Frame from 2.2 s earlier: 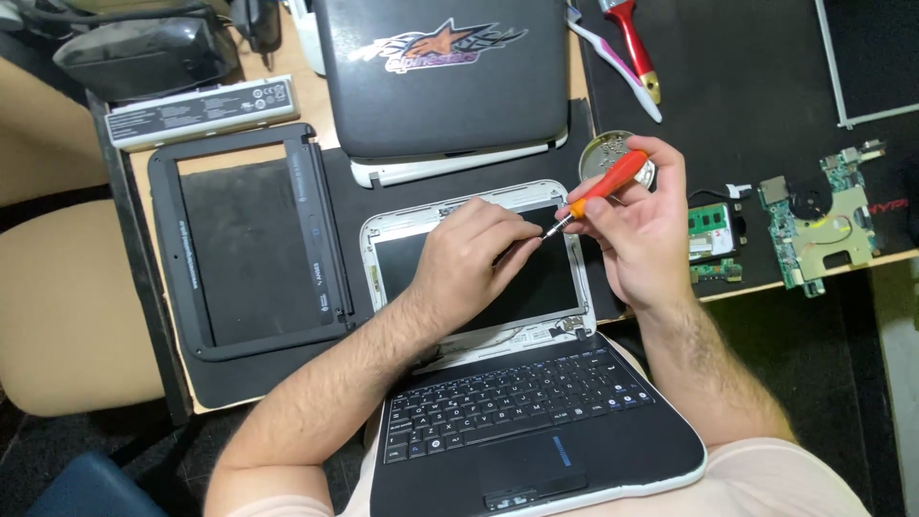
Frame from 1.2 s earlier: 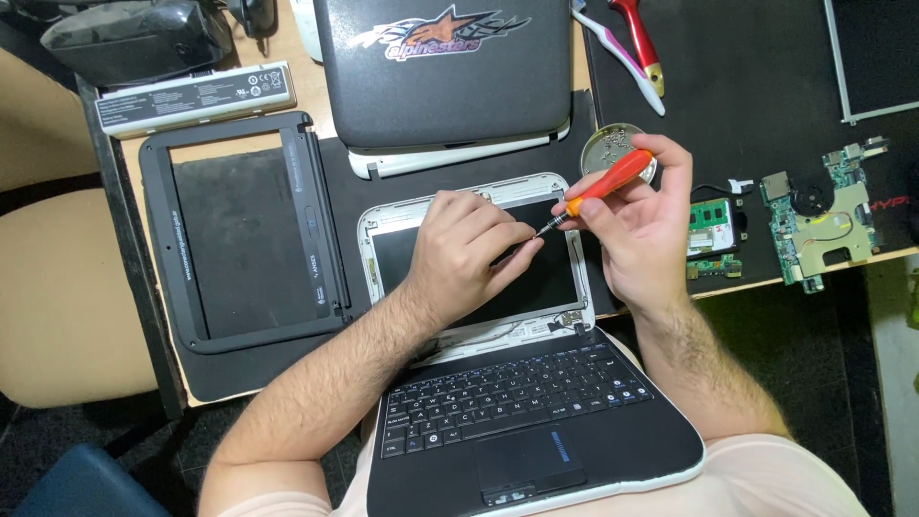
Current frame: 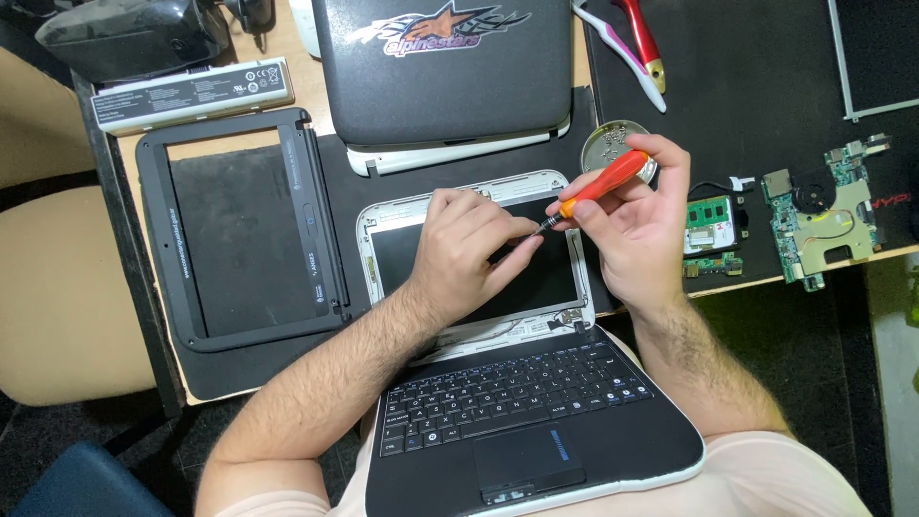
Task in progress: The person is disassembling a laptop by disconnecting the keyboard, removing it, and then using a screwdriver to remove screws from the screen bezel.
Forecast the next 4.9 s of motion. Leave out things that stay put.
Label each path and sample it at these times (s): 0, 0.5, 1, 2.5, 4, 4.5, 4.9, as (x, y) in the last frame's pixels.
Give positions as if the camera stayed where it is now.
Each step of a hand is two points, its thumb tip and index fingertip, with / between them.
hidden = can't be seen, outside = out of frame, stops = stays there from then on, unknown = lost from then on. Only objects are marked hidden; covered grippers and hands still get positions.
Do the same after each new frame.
orange-handled screwdriver: (595, 190) (601, 188) (602, 190) (637, 284) (632, 291) stops
left hand: (538, 234)/(533, 228) (537, 234)/(532, 230) (536, 232)/(531, 229) (549, 310)/(575, 300) stops
right hand: (576, 207)/(634, 139) (582, 203)/(644, 137) (579, 206)/(647, 141) (618, 290)/(667, 257) (611, 295)/(650, 269) stops

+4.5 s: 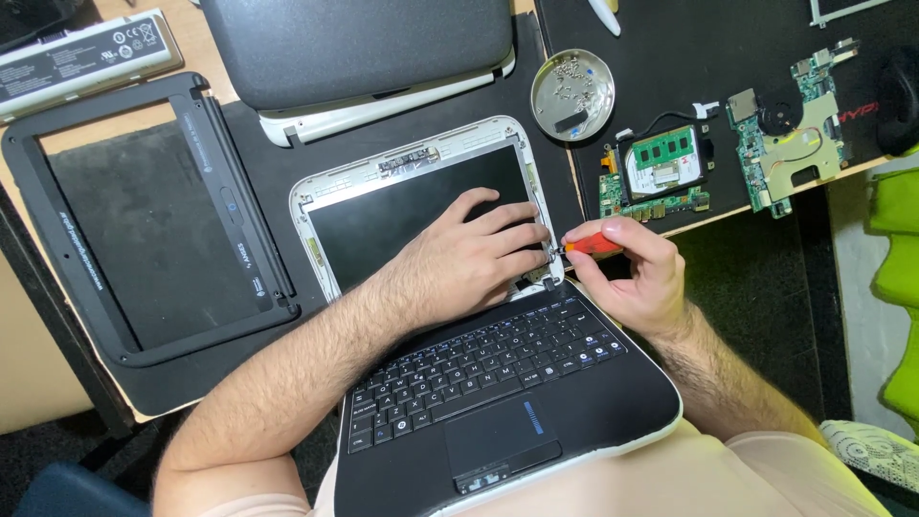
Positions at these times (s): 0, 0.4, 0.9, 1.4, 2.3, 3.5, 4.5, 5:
right hand: (568, 249)/(604, 219) (567, 248)/(602, 220) (569, 248)/(605, 219) (567, 249)/(605, 218) (563, 252)/(605, 229) (560, 250)/(596, 244) (564, 251)/(601, 240) (564, 256)/(594, 252)

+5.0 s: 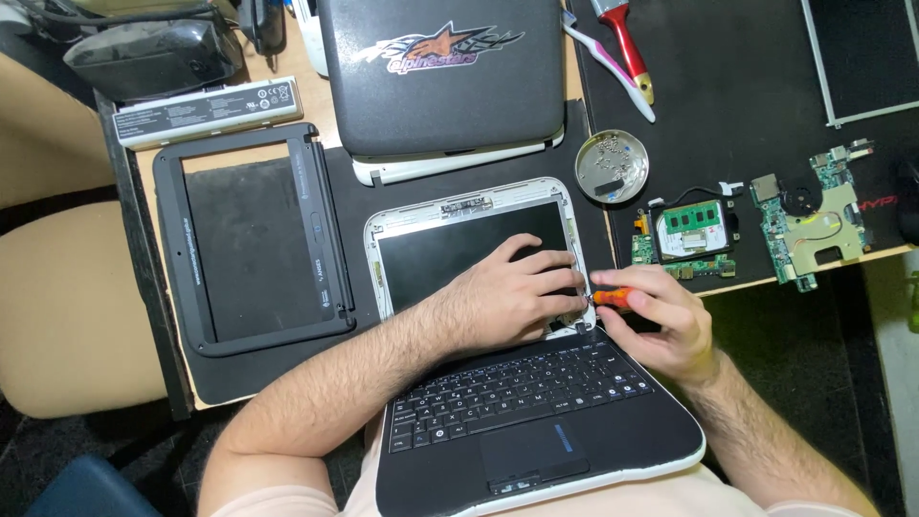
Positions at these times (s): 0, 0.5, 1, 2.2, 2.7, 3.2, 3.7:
orange-handled screwdriver: (610, 297) (612, 302) (612, 300) (612, 302) (653, 225) (673, 112) (663, 123)
left hand: (543, 317)/(574, 303) (544, 317)/(575, 302) (544, 318)/(574, 304) (542, 320)/(573, 304) (538, 322)/(570, 305) (427, 266)/(402, 284) (345, 316)/(299, 309)
right hand: (595, 303)/(624, 297) (592, 303)/(618, 297) (595, 303)/(620, 295) (596, 301)/(622, 295) (626, 239)/(680, 194) (669, 131)/(676, 77) (555, 270)/(548, 243)

